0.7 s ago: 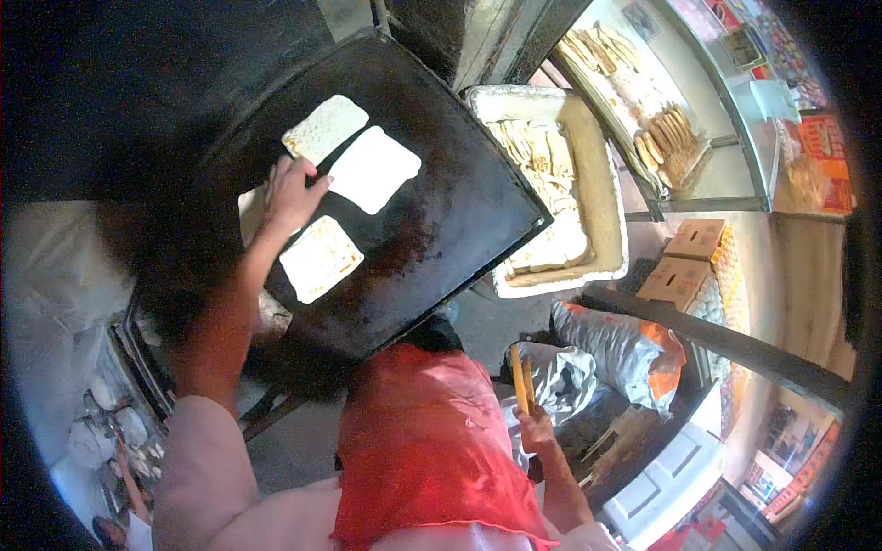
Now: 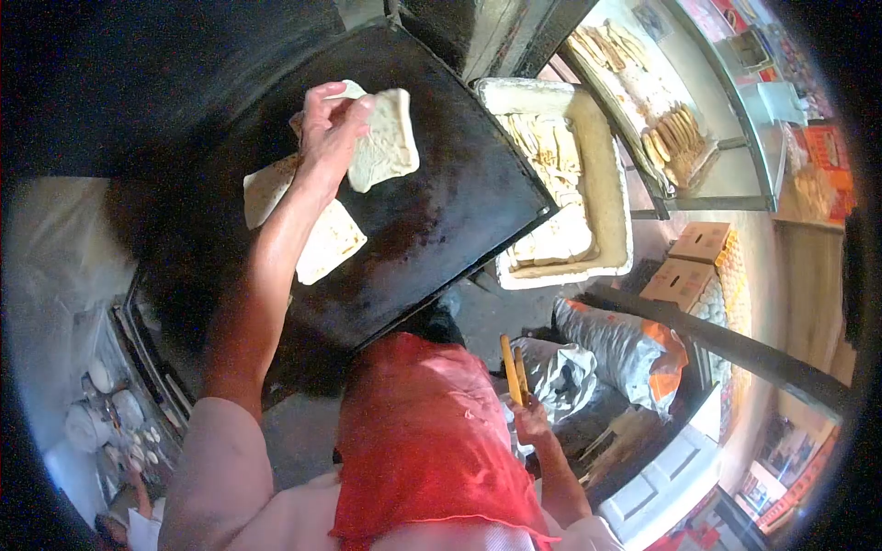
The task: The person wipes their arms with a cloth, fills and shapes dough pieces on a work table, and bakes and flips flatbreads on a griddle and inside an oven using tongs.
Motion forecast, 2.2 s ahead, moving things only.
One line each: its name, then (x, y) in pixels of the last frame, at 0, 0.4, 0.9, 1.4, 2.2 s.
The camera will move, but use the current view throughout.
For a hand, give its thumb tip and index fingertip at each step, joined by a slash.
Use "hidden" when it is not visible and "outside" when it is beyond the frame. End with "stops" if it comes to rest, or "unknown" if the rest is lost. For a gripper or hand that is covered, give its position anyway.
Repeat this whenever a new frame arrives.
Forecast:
square flatbread: (382, 139) (383, 161) (383, 161) (371, 153) (335, 175)
square flatbread: (269, 187) (276, 185) (287, 172) stops
square flatbread: (327, 241) (327, 241) (325, 223) stops
yellow tongs: (514, 373) (517, 377) (516, 372) (527, 378) (484, 416)
left hand: (367, 100)/(347, 88) (297, 218)/(272, 192) (319, 222)/(281, 183) (333, 168)/(305, 162) (333, 356)/(336, 339)
right hand: (510, 403)/(515, 399) (512, 409)/(519, 402) (512, 409)/(518, 400) (521, 416)/(524, 410) (475, 443)/(476, 446)

